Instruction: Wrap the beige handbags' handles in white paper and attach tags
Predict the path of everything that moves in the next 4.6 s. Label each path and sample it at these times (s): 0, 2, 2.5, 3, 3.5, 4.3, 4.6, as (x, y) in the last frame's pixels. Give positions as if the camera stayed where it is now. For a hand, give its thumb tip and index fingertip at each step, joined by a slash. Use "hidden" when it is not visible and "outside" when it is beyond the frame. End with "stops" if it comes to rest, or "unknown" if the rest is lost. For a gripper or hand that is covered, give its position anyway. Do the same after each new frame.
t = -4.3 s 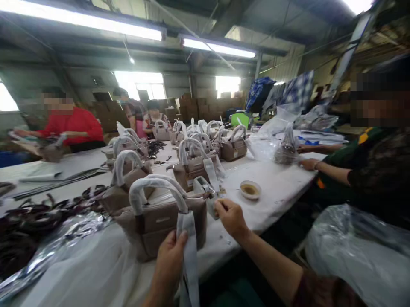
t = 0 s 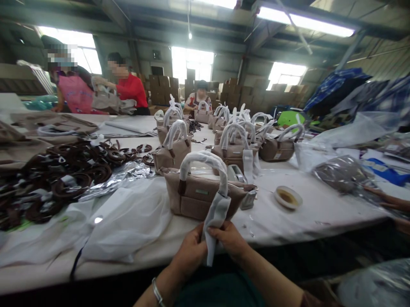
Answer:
white paper handle sleeve: (215, 223) (211, 222) (215, 217) (216, 218) (214, 212) (212, 220) (214, 224)
left hand: (214, 237)/(218, 228) (211, 228)/(211, 232) (210, 228)/(211, 233) (208, 231)/(211, 234) (204, 235)/(201, 225) (203, 231)/(205, 221) (205, 231)/(208, 229)
right hand: (208, 229)/(206, 228) (259, 192)/(257, 197) (256, 202)/(255, 206) (211, 232)/(212, 240) (206, 224)/(208, 233) (214, 227)/(217, 236) (212, 231)/(214, 237)

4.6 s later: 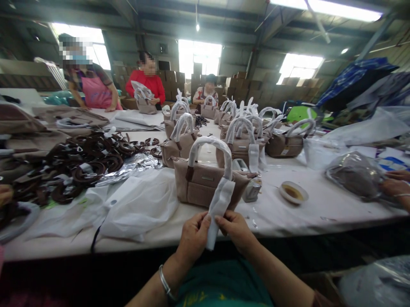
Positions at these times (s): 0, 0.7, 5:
white paper handle sleeve: (218, 211) (225, 193) (225, 193)
left hand: (210, 216)/(213, 215) (175, 169)/(172, 166) (175, 195)/(175, 199)
right hand: (217, 216)/(218, 223) (234, 216)/(226, 214) (259, 154)/(258, 159)

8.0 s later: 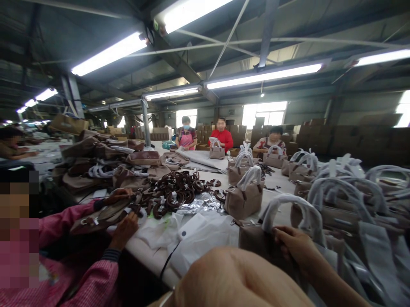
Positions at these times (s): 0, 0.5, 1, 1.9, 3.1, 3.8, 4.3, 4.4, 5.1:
beige handbag with wrapped handles: (276, 253) (276, 257) (273, 257) (282, 264) (282, 259) (287, 263) (287, 262) (286, 262) (290, 261)
small white hang tag: hidden hidden hidden (294, 287) (275, 279) (279, 270) (283, 277) (283, 276) (280, 275)

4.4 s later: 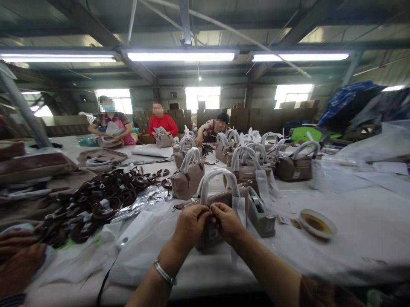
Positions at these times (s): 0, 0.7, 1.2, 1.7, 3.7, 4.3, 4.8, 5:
white paper handle sleeve: (238, 222) (238, 222) (238, 222) (249, 216) (251, 235) stops
small white hang tag: (214, 232) (212, 232) (215, 229) (211, 241) stops
narrow white tie strip: hidden hidden hidden hidden (149, 203) (220, 247) (226, 250) (225, 246)
left hand: (207, 212)/(211, 212) (207, 210)/(209, 217) (208, 208)/(210, 215) (217, 172)/(208, 162) (152, 201)/(153, 203) (204, 251)/(217, 241) (214, 212)/(213, 219) (212, 209)/(212, 217)
right hand: (212, 206)/(212, 211) (211, 205)/(212, 210) (212, 207)/(209, 209) (238, 228)/(232, 227) unknown

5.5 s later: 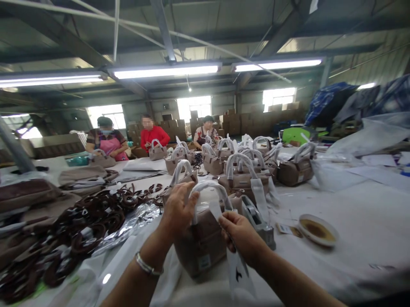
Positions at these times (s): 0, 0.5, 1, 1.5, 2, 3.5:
beige handbag with wrapped handles: (202, 240) (204, 243) (202, 253) (203, 254) (203, 255) (202, 258)
narrow white tie strip: (218, 213) (211, 198) (205, 193) (204, 196) (205, 197) (209, 183)
left hand: (198, 195)/(196, 187) (205, 185)/(205, 191) (203, 190)/(204, 196) (201, 193)/(205, 198) (201, 194)/(205, 200) (211, 204)/(213, 205)
right hand: (216, 219)/(220, 226) (207, 201)/(209, 204) (206, 200)/(206, 201) (212, 196)/(207, 194) (203, 194)/(200, 187) (205, 167)/(205, 172)

